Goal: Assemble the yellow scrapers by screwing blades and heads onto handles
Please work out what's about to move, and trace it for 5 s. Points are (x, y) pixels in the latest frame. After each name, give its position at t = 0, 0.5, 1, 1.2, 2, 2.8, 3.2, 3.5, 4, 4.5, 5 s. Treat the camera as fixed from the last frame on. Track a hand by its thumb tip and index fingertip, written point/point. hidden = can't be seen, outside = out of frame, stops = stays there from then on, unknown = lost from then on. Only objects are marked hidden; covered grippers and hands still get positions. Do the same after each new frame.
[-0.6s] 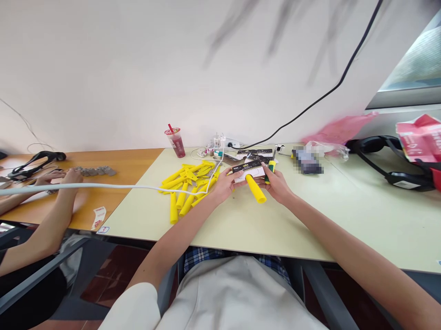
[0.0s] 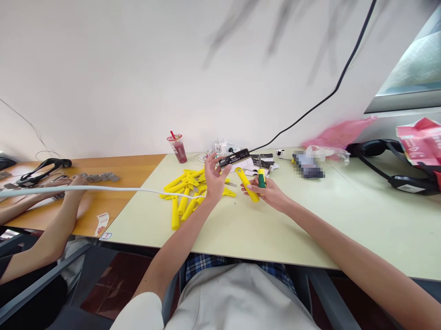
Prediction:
yellow scraper: (243, 178) (262, 192) (286, 220) stops
green and yellow screwdriver: (261, 177) (270, 170) (279, 168) (279, 172) (287, 162) (258, 177) (274, 167) (273, 169) (269, 171) stops
black and white cardboard sleeve: (235, 160) (247, 173) (284, 189) stops
yellow scraper: hidden hidden hidden hidden (191, 201) (250, 183) (266, 166) (265, 170) (263, 174) stops
left hand: (233, 165)/(218, 153) (246, 176)/(240, 170) (247, 181)/(245, 177) (238, 176)/(239, 174) (220, 196)/(226, 187) (247, 171)/(244, 167) (221, 176)/(224, 172) (224, 184)/(226, 178) (206, 176)/(208, 179) (207, 176)/(206, 178) (209, 173)/(211, 173)
right hand: (247, 187)/(258, 186) (251, 175)/(259, 178) (266, 179)/(275, 177) (274, 178)/(280, 177) (280, 161)/(284, 166) (251, 179)/(251, 185) (265, 168)/(265, 172) (265, 168)/(264, 175) (263, 169)/(260, 176) stops

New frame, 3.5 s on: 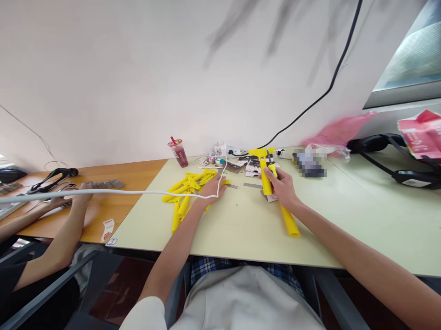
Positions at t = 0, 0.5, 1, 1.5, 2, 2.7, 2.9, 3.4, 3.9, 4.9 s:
green and yellow screwdriver: (272, 170) (268, 172) (267, 172) (266, 172) (260, 175) (252, 182) (252, 182) (249, 188) stops
yellow scraper: (264, 171) (262, 174) (261, 176) (262, 177) (255, 179) (250, 187) (252, 188) (250, 196) stops
left hand: (225, 186)/(227, 180) (207, 180)/(209, 182) (208, 179)/(208, 181) (210, 176)/(212, 176) (235, 176)/(236, 170) (225, 170)/(221, 168) (224, 169)/(223, 171) (235, 185)/(233, 172) (234, 179)/(236, 173) (237, 181)/(239, 184)
right hand: (264, 168)/(264, 176) (262, 170)/(260, 177) (259, 171)/(259, 178) (259, 171)/(259, 179) (254, 176)/(255, 185) (247, 184)/(251, 196) (248, 184)/(250, 194) (246, 191)/(250, 201) (246, 190)/(248, 199) (244, 192)/(249, 202)

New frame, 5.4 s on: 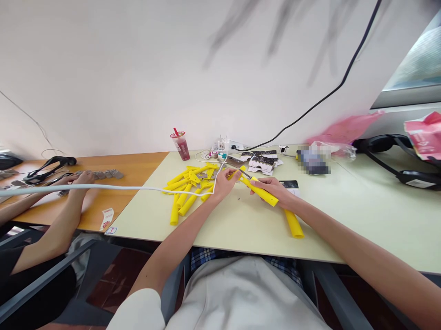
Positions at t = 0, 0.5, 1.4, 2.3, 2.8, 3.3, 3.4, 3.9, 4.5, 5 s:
green and yellow screwdriver: (254, 180) (264, 183) (266, 184) (266, 184) (267, 186) (267, 189) stops
yellow scraper: (253, 186) (248, 189) (254, 194) (257, 193) (261, 191) (263, 194) stops
left hand: (242, 171)/(239, 173) (243, 171)/(238, 174) (244, 169)/(243, 177) (243, 172)/(241, 173) (247, 176)/(245, 175) (250, 180)/(249, 175) (249, 183)/(246, 176) (244, 200)/(240, 198) (242, 172)/(239, 175) (250, 179)/(245, 182)
right hand: (249, 181)/(251, 193) (258, 169)/(257, 178) (254, 173)/(262, 179) (256, 171)/(260, 180) (254, 174)/(261, 183) (251, 181)/(257, 183) stops

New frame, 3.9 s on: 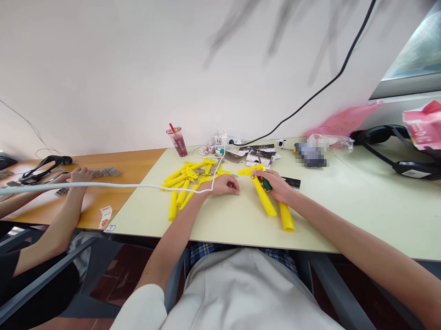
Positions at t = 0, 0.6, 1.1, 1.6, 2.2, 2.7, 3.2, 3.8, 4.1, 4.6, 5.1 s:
yellow scraper: (260, 188) (258, 187) (260, 189) (261, 190) (259, 188) (260, 190) (260, 190) (257, 195) (257, 196) (259, 189) (265, 180)
left hand: (241, 194)/(238, 192) (239, 167)/(236, 170) (247, 174)/(242, 176) (247, 174)/(243, 174) (223, 160)/(224, 160) (227, 163)/(225, 164) (236, 158)/(229, 162) (254, 172)/(248, 175) (254, 174)/(248, 174) (236, 165)/(238, 165) (248, 176)/(246, 173)
right hand: (249, 173)/(258, 176) (248, 175)/(255, 176) (248, 175)/(255, 178) (249, 175)/(254, 178) (249, 175)/(253, 177) (249, 176)/(255, 178) (248, 177)/(253, 177) (247, 183)/(256, 185) (246, 183)/(254, 184) (249, 174)/(255, 177) (258, 164)/(264, 168)

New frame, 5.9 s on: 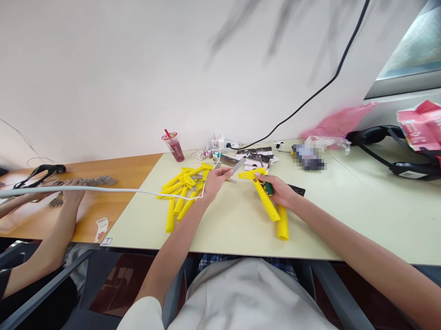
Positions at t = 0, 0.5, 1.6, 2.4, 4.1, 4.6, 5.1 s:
thin metal blade: (238, 165) (245, 169) (245, 173) (246, 177) hidden hidden hidden
left hand: (235, 171)/(234, 171) (241, 175)/(239, 172) (241, 175)/(240, 173) (243, 177)/(241, 179) unknown
right hand: (252, 174)/(257, 178) (249, 182)/(253, 182) (249, 186)/(254, 183) (248, 184)/(254, 183) (251, 179)/(256, 181) (256, 176)/(258, 177) (251, 179)/(258, 182)

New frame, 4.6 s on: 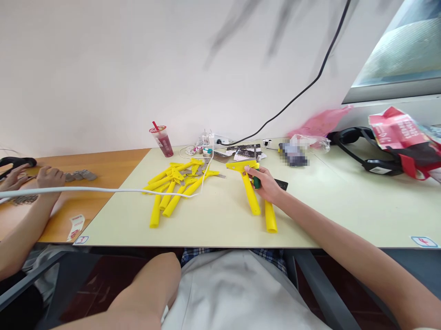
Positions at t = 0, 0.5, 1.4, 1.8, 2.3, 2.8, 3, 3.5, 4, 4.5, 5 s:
green and yellow screwdriver: (256, 182) (254, 182) (252, 187) (252, 188) (251, 188) (250, 188) (250, 188) (250, 187) (255, 176) (270, 163) (263, 163)
yellow scraper: (248, 185) (249, 185) (249, 194) (249, 193) (248, 194) (247, 195) (247, 195) (244, 197) (243, 189) (254, 160) (244, 164)
right hand: (243, 168)/(245, 171) (239, 172)/(246, 176) (234, 182)/(240, 182) (234, 183)/(240, 182) (233, 183)/(239, 183) (233, 183)/(239, 183) (233, 183)/(238, 183) (233, 181)/(239, 184) (239, 169)/(242, 173) (257, 156)/(255, 160) (248, 164)/(249, 170)

